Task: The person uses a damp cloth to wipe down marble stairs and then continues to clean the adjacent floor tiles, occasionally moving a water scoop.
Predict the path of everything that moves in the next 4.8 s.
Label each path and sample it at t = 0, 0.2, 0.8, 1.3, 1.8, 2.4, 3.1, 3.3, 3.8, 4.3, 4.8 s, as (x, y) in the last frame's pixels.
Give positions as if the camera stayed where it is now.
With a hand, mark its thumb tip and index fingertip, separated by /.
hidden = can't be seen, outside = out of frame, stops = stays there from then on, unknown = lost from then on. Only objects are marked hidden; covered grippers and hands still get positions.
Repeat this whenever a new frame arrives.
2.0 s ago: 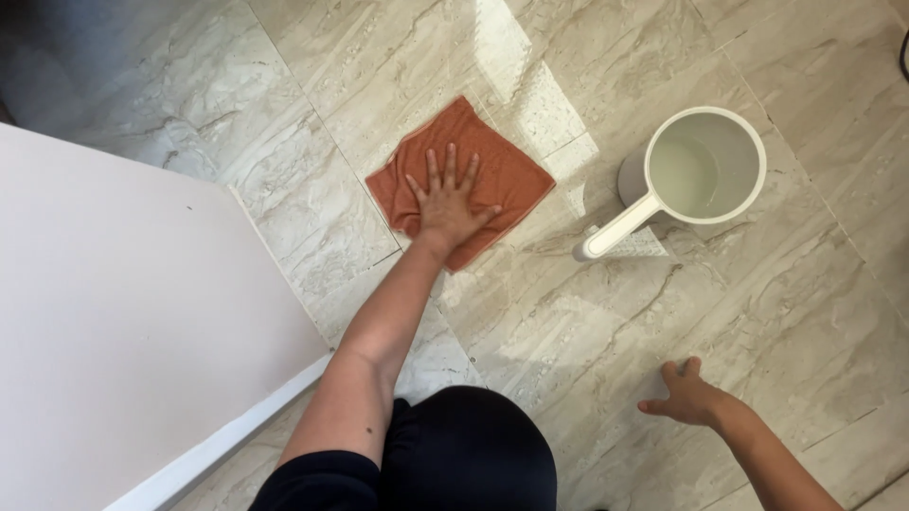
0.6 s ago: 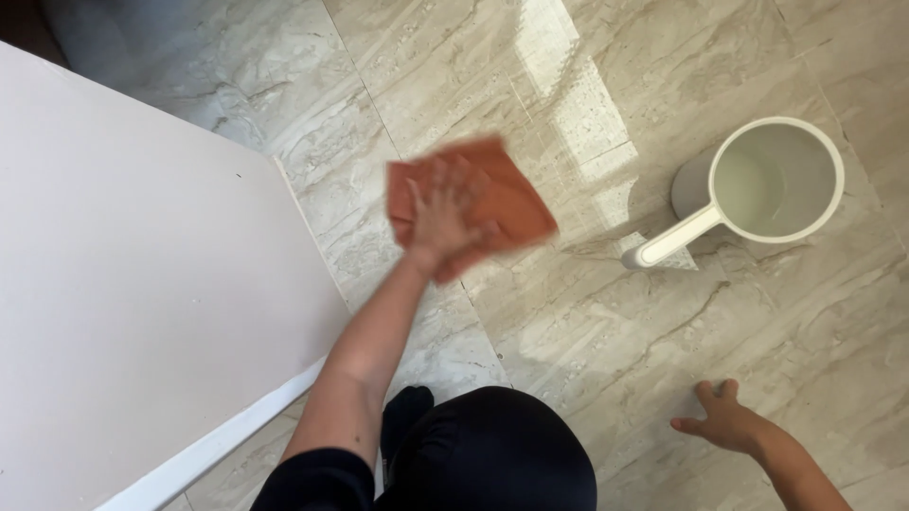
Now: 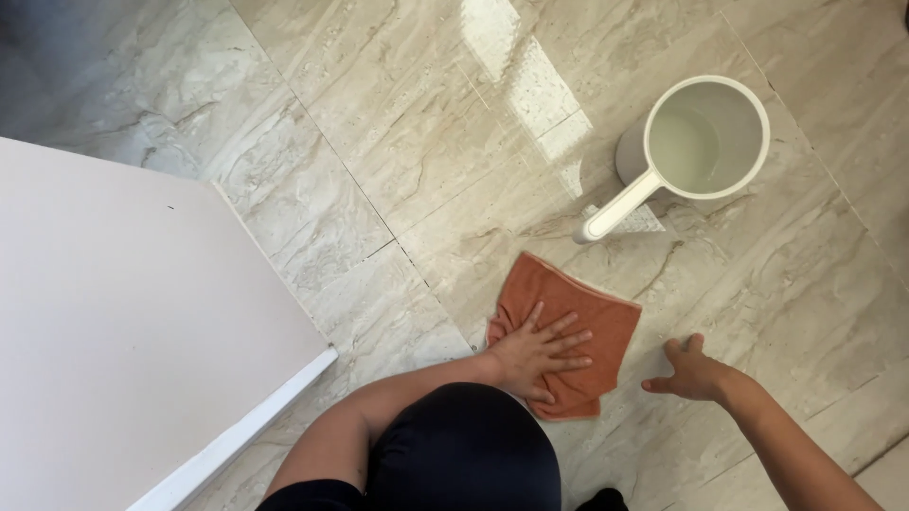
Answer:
orange cloth: (564, 335) (536, 282) (552, 344) (462, 179) (558, 350) (554, 345) (690, 367) (618, 396) (791, 329) (700, 367) (744, 381)
left hand: (555, 404)/(594, 360) (548, 326)/(569, 277) (546, 408)/(582, 366) (497, 217)/(483, 159) (551, 391)/(581, 364) (674, 328)/(681, 313) (649, 279)/(641, 257) (641, 276)/(640, 255) (634, 287)/(615, 256) (661, 341)/(663, 293) (736, 359)/(718, 332)
right hand: (643, 385)/(675, 344) (646, 386)/(676, 345) (636, 380)/(672, 343) (639, 379)/(672, 343) (688, 344)/(699, 315) (539, 363)/(542, 322) (631, 373)/(662, 344) (566, 418)/(576, 377) (754, 327)/(790, 316) (608, 425)/(657, 398) (744, 457)/(737, 440)

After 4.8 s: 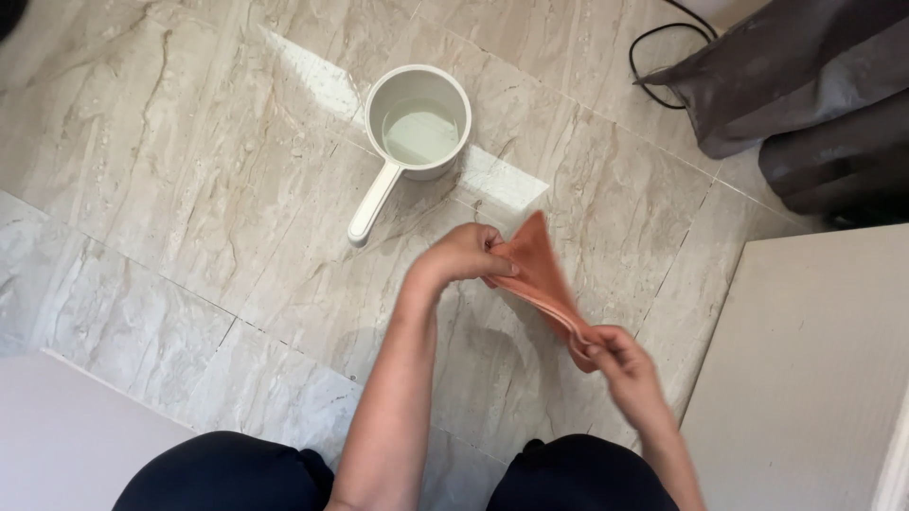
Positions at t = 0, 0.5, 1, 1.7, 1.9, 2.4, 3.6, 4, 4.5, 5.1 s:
orange cloth: (544, 284) (513, 264) (523, 226) (527, 286) (532, 258) (530, 309) (544, 202) (543, 225) (520, 188) (528, 263)
left hand: (514, 270)/(487, 256) (495, 217)/(478, 213) (513, 237)/(494, 209) (522, 286)/(514, 253) (534, 283)/(518, 239) (528, 321)/(517, 292) (538, 216)/(527, 184) (533, 246)/(522, 224) (482, 190)/(439, 165) (522, 267)/(518, 243)
right hand: (589, 346)/(579, 335) (595, 262)/(607, 242) (509, 245)/(507, 210) (505, 320)/(516, 285) (512, 275)/(516, 237) (522, 338)/(525, 304) (539, 211)/(543, 183) (535, 246)/(538, 218) (501, 195)/(504, 169) (533, 269)/(537, 242)

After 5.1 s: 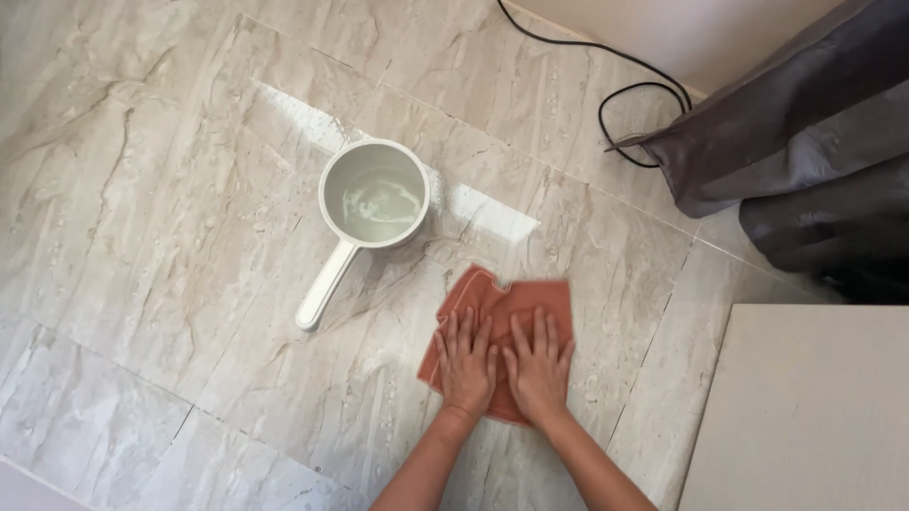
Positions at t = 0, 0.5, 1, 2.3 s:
orange cloth: (501, 341) (534, 273) (585, 374) (497, 352)
left hand: (495, 346)/(491, 319) (529, 315)/(513, 270) (566, 409)/(569, 358) (366, 293)/(354, 289)
right hand: (507, 348)/(511, 317) (538, 278)/(549, 250) (588, 374)/(614, 348) (493, 411)/(469, 383)

